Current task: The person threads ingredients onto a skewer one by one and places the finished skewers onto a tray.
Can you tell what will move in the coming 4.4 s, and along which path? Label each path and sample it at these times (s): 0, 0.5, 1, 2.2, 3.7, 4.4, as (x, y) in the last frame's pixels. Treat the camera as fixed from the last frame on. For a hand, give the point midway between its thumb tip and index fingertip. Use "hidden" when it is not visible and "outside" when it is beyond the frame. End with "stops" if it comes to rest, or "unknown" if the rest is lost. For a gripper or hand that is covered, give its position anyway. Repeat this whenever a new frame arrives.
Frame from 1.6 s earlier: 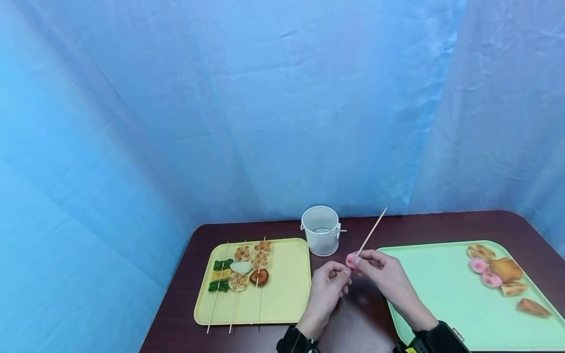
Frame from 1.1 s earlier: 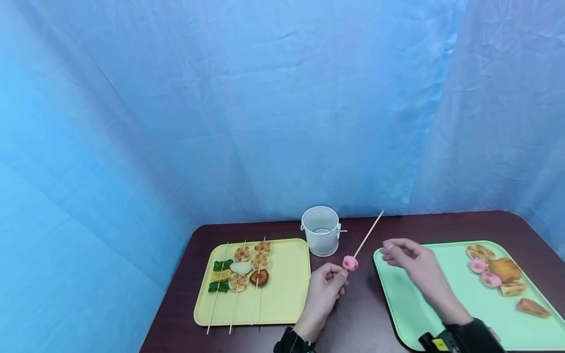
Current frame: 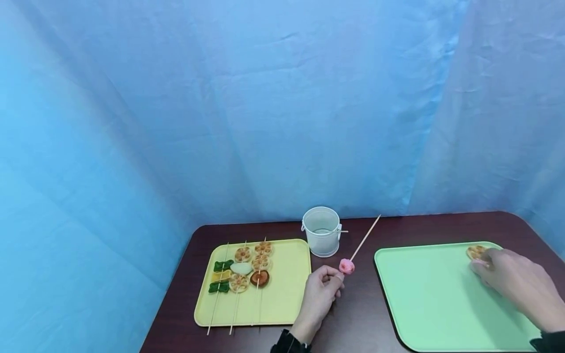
pink meatball: hidden hidden hidden (429, 242) (395, 223) (388, 231)
right hand: (479, 265) (482, 276) (485, 275) (429, 239) (398, 220) (388, 225)

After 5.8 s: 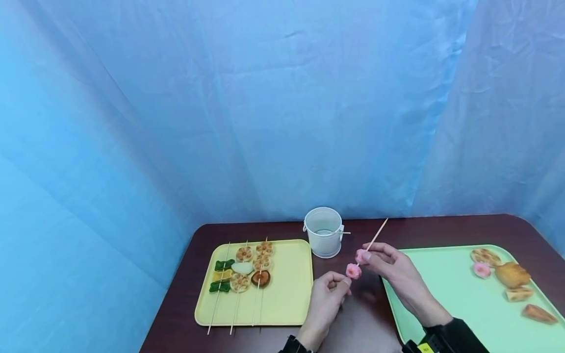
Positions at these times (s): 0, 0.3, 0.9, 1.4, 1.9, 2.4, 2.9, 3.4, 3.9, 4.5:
wooden skewer: (362, 258) (360, 257) (362, 259) (357, 259) (356, 261) (352, 261) (349, 261) (349, 262) (349, 262) (359, 268)
pink meatball: (353, 271) (351, 270) (353, 272) (347, 272) (347, 274) (343, 274) (340, 275) (340, 276) (340, 276) (347, 282)
pink meatball: (362, 256) (361, 256) (362, 260) (357, 260) (355, 262) (351, 262) (348, 262) (348, 263) (347, 263) (357, 270)
pink meatball: (481, 270) (481, 270) (481, 270) hidden hidden hidden hidden (456, 257) (436, 247) (400, 234)
left hand: (351, 281) (349, 280) (351, 282) (346, 283) (345, 283) (341, 284) (339, 285) (339, 285) (338, 286) (345, 292)
right hand: (367, 249) (382, 245) (368, 254) (427, 238) (474, 260) (476, 262) (475, 260) (447, 254) (433, 241) (402, 229)

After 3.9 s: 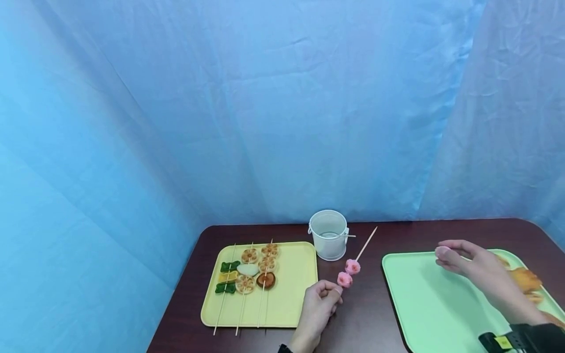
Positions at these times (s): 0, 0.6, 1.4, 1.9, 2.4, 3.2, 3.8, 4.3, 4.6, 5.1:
wooden skewer: (354, 266) (363, 272) (363, 273) (362, 271) (362, 273) (363, 274) (365, 273) stops
pink meatball: (344, 279) (352, 286) (352, 287) (351, 285) (351, 286) (353, 287) (354, 285) stops
pink meatball: (352, 267) (362, 274) (362, 275) (361, 273) (360, 275) (363, 275) (364, 274) stops
pink meatball: (442, 252) (405, 238) (397, 234) (397, 234) (395, 237) (388, 242) (383, 247) (380, 252) (374, 259) (375, 259)
left hand: (343, 289) (349, 296) (350, 296) (349, 296) (348, 296) (350, 297) (352, 296) stops
right hand: (440, 246) (408, 233) (398, 231) (400, 230) (398, 231) (389, 236) (382, 243) (380, 250) (374, 255) (374, 252)

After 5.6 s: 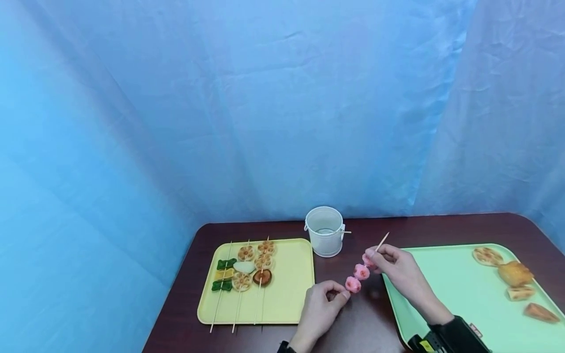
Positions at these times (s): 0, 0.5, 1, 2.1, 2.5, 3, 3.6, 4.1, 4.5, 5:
wooden skewer: (361, 272) (336, 274) (302, 276) (280, 275) (281, 276) (280, 276) (277, 267) stops
pink meatball: (353, 284) (328, 285) (295, 284) (281, 276) stops
pink meatball: (361, 272) (338, 273) (305, 276) (282, 263) stops
pink meatball: (368, 259) (348, 261) (315, 266) (283, 252) stops
left hand: (349, 293) (325, 294) (290, 292) (280, 286) (280, 285) (281, 286) (305, 258) (315, 259) (324, 253) (345, 232)
right hand: (368, 253) (378, 246) (395, 239) (399, 240) (398, 241) (394, 242) (362, 238) (347, 232) (364, 231) (393, 244)

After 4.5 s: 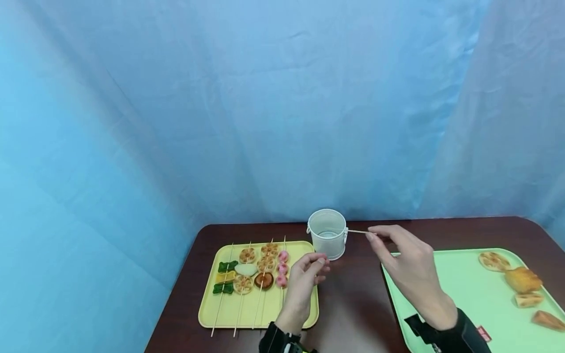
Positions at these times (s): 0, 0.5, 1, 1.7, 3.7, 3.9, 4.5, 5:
wooden skewer: (350, 230) (350, 230) (330, 238) (315, 245) (316, 266) (317, 265) (326, 269) (340, 274)
orange-brown grilled meat piece: (548, 322) (548, 322) (548, 322) (548, 322) (522, 299) (494, 282) (430, 252) (404, 246)
left hand: (327, 257) (349, 236) (343, 238) (322, 255) (316, 278) (317, 279) (324, 282) (336, 290)
right hand: (369, 236) (399, 250) (378, 258) (442, 241) (515, 297) (488, 281) (430, 246) (409, 241)

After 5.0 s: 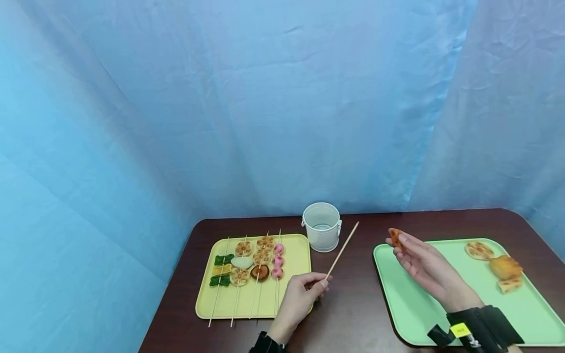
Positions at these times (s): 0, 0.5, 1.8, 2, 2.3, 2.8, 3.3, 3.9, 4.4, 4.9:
wooden skewer: (334, 266) (348, 273) (348, 271) (351, 267) (354, 261) (355, 258) (352, 262) (353, 262) (341, 261) (336, 261)
orange-brown grilled meat piece: (395, 237) (380, 235) (377, 232) (371, 236) (365, 241) (354, 253) (350, 260) (350, 268) (339, 268) (334, 268)
left hand: (331, 280) (339, 289) (339, 286) (342, 284) (345, 281) (349, 277) (350, 276) (349, 276) (338, 277) (333, 276)
right hand: (399, 233) (384, 231) (375, 232) (370, 235) (365, 240) (356, 248) (350, 258) (355, 256) (442, 238) (511, 258)

